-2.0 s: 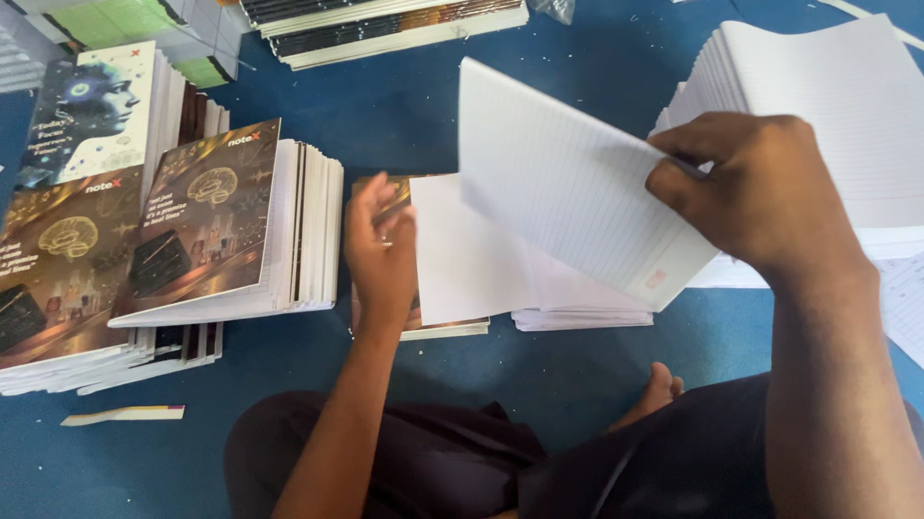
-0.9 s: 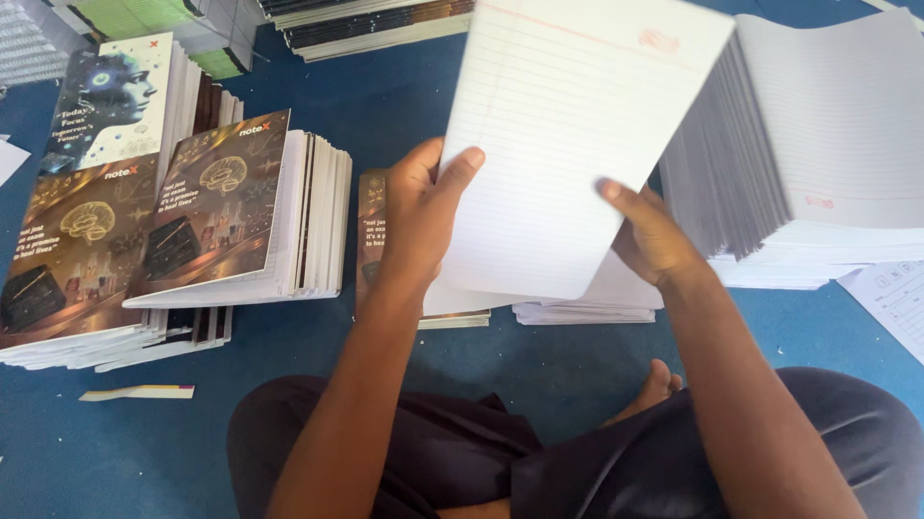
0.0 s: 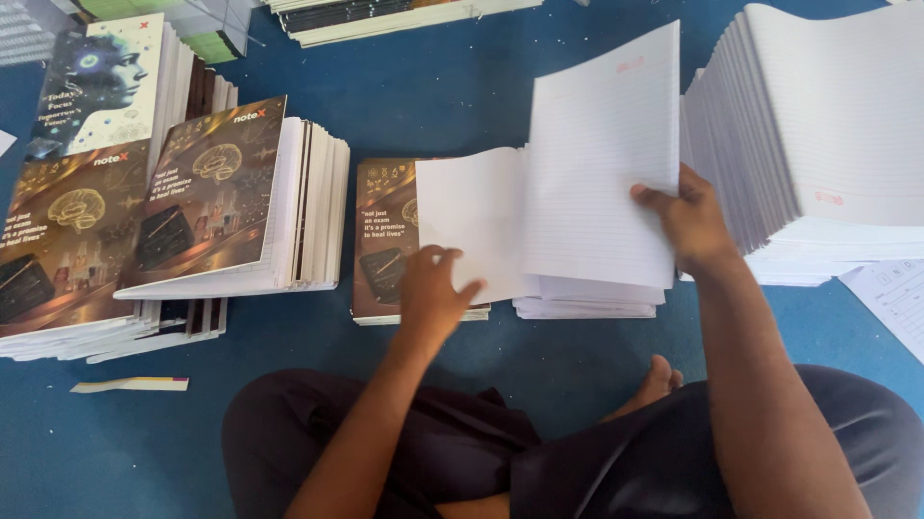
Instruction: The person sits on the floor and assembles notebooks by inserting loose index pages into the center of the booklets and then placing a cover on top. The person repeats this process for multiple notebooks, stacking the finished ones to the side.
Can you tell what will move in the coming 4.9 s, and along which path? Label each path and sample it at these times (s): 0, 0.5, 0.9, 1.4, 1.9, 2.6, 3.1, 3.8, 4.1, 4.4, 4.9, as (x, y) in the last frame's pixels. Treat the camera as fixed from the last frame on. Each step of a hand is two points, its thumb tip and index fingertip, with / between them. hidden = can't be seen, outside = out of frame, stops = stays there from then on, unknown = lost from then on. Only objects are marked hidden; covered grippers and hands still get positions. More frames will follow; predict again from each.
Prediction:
folded bundle of ruled pages: (602, 170) (607, 189) (604, 191) (585, 209) (585, 210) hidden hidden hidden hidden hidden hidden
folded white index sheet: (498, 231) (506, 220) (504, 216) (495, 201) (494, 194) (576, 201) (542, 210) (504, 226) (499, 228) stops
left hand: (483, 283)/(459, 253) (489, 297)/(492, 282) (473, 289)/(475, 285) (489, 291)/(486, 272) (481, 279)/(463, 237) (519, 293)/(510, 248) (461, 244)/(441, 223) (451, 244)/(465, 238) (451, 242)/(462, 230) (449, 240)/(460, 227) (454, 240)/(469, 238)
right hand: (637, 188)/(646, 170) (641, 198)/(651, 181) (639, 201)/(646, 187) (616, 217)/(624, 208) (617, 219)/(628, 210) (609, 217)/(614, 206) (588, 223)/(583, 213) (557, 232)/(554, 221) stops

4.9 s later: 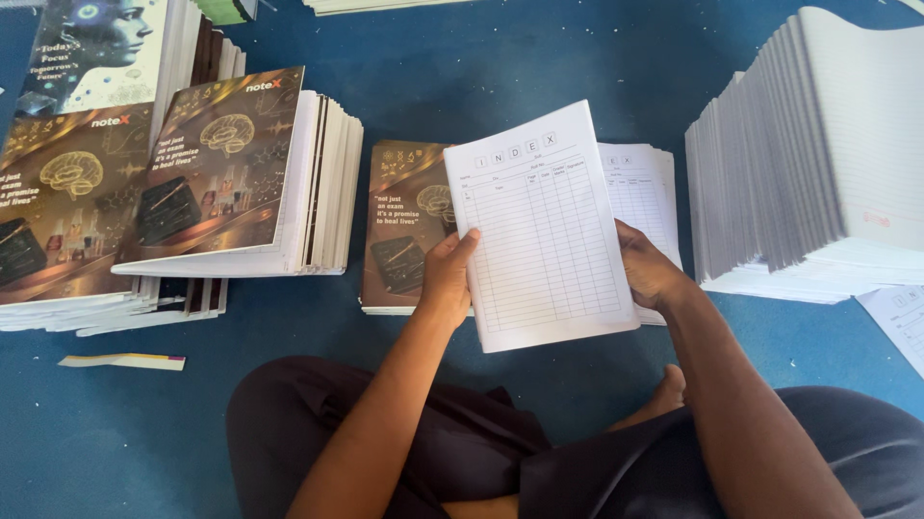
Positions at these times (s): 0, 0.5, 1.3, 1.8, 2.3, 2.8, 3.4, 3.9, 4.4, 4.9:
folded white index sheet: (540, 229) (534, 227) (535, 227) (528, 225) (591, 199) (607, 201) (611, 199) (623, 193) (615, 200) (592, 210)
brown noteX notebook cover: (413, 223) (413, 223) (413, 223) (413, 223) (413, 223) (439, 224) (434, 224) (437, 219) stops
left hand: (476, 232)/(489, 230) (487, 234)/(493, 227) (483, 226)/(500, 217) (478, 228)/(487, 225) (479, 251)/(477, 247) (460, 305)/(465, 293) (459, 285)/(457, 280) (458, 281)/(454, 276) (469, 290)/(462, 282) (483, 284)/(471, 273)
right hand: (582, 238)/(579, 224) (572, 241)/(573, 220) (615, 201)/(581, 214) (563, 245)/(571, 226) (620, 220)/(622, 201) (634, 218)/(635, 205) (636, 217)/(644, 200) (640, 213)/(647, 203) (629, 220)/(637, 207) (603, 227)/(609, 217)

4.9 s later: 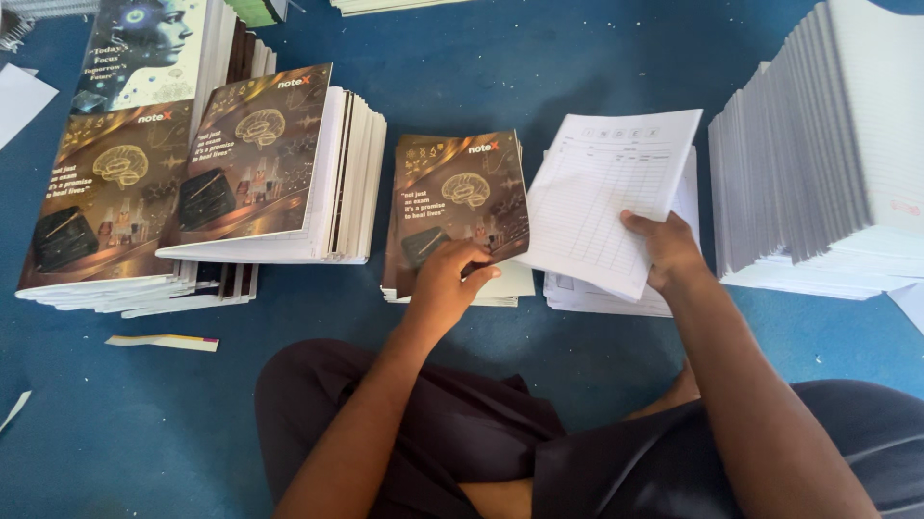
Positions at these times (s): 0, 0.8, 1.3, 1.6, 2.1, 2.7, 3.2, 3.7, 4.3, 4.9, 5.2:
folded white index sheet: (611, 199) (571, 208) (579, 199) (592, 198) (592, 188) (593, 194) hidden hidden hidden hidden hidden
brown noteX notebook cover: (461, 206) (471, 213) (473, 203) (496, 218) (503, 217) (507, 218) (516, 208) (519, 205) (518, 205) (506, 209) (495, 207)
left hand: (500, 271)/(489, 260) (449, 245)/(411, 222) (415, 224)/(400, 196) (436, 227)/(423, 194) (447, 228)/(433, 193) (449, 229)/(436, 192) (456, 229)/(443, 193) (460, 229)/(447, 195) (464, 232)/(452, 196) (453, 231)/(437, 194) (445, 229)/(428, 191)
right hand: (622, 216)/(628, 207) (573, 227)/(577, 217) (572, 222)/(571, 211) (567, 230)/(564, 215) (563, 241)/(558, 221) (563, 245)/(558, 229) (568, 239)/(565, 231) (569, 245)/(566, 230) (576, 239)/(569, 232) (571, 232)/(569, 195) (586, 200)/(553, 214)

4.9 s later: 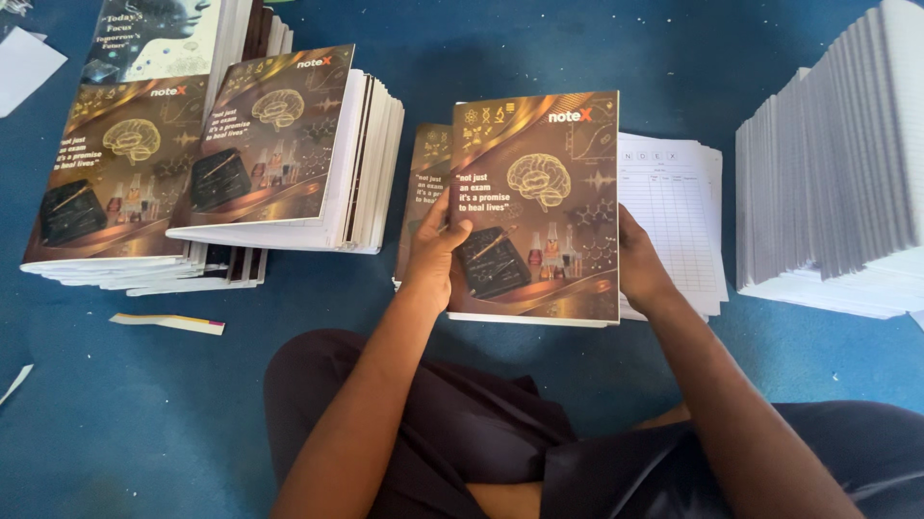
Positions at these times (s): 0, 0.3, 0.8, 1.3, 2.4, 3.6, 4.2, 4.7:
brown noteX notebook cover: (534, 208) (523, 204) (521, 204) (509, 198) (222, 105) (271, 141) (261, 140) (261, 140)
left hand: (473, 226)/(458, 187) (465, 224)/(449, 185) (468, 224)/(465, 203) (441, 204)/(457, 195) (471, 248)/(473, 235) (438, 216)/(453, 206) (458, 216)/(464, 216) (479, 225)/(480, 222)
right hand: (592, 234)/(593, 196) (612, 203)/(574, 215) (572, 246)/(577, 215) (572, 246)/(567, 214) (283, 148)/(293, 120) (331, 189)/(359, 166) (405, 169)/(422, 141) (580, 258)/(603, 216)

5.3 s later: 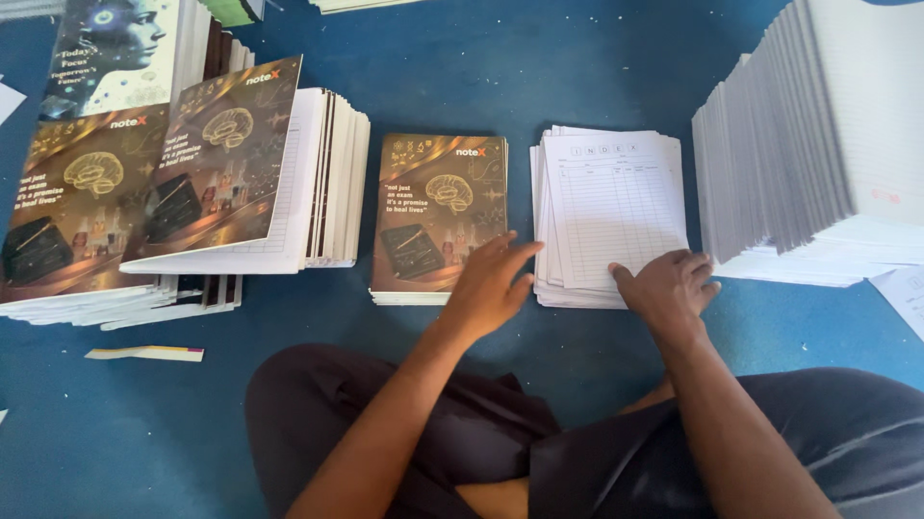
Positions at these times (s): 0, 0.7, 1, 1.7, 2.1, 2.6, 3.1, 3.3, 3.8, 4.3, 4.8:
folded white index sheet: (614, 209) (613, 206) (612, 202) (566, 197) (558, 202) (565, 203) stops
folded bundle of ruled pages: (876, 104) (876, 104) (876, 104) (876, 104) (876, 104) (876, 104) (876, 104) (876, 104) (876, 104) (876, 104) outside
left hand: (528, 278)/(537, 241) (549, 314)/(572, 275) (552, 313)/(569, 282) (510, 233)/(504, 222) (490, 242)/(486, 235) (469, 243)/(464, 241) (466, 245)/(448, 233) (461, 246)/(438, 233) (467, 244)/(453, 225) stops
right hand: (614, 269)/(696, 255) (613, 269)/(653, 273) (610, 269)/(682, 232) (550, 268)/(568, 199) (572, 237)/(584, 207) (580, 267)/(610, 235) (597, 244)/(619, 220) (646, 207)/(662, 186) (828, 154)/(869, 126) (821, 163)/(868, 143) (839, 138)/(872, 129)

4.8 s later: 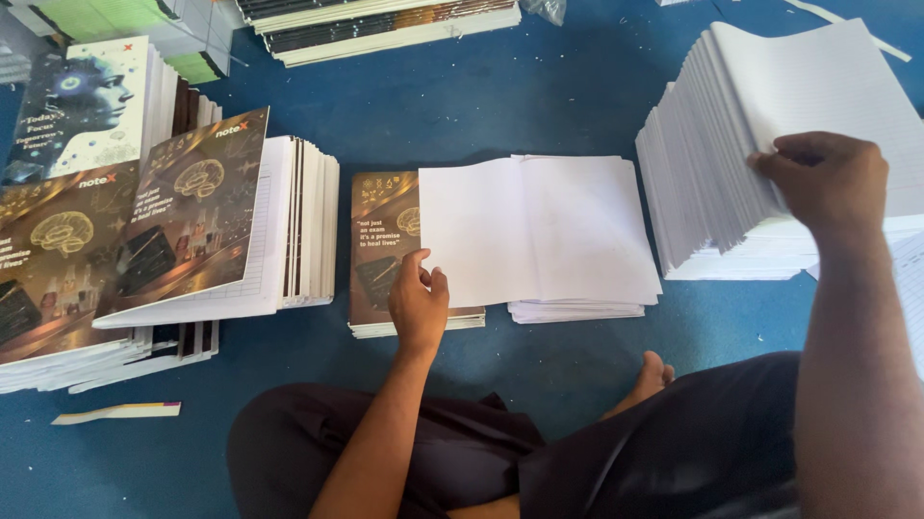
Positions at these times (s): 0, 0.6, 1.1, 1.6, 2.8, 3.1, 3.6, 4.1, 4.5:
folded white index sheet: (528, 231) (528, 231) (528, 231) (528, 231) (528, 231) (528, 231) (453, 221) (499, 226) (498, 227)
folded bundle of ruled pages: (823, 118) (812, 119) (670, 98) (586, 166) (518, 201) (502, 203) (555, 191) (605, 188) (595, 200)
left hand: (439, 272)/(427, 254) (444, 270)/(433, 249) (435, 259)/(423, 238) (386, 241)/(382, 221) (465, 255)/(465, 228) (454, 248)/(456, 230) (482, 290)/(460, 257) (474, 308)/(481, 276) (487, 306)/(483, 287)
right hand: (760, 158)/(788, 148) (787, 158)/(785, 167) (743, 133)/(738, 131) (672, 147)/(657, 153) (555, 200)/(576, 193) (542, 242)/(544, 237) (590, 222)/(594, 207) (641, 212)/(649, 202) (627, 221)/(635, 212)

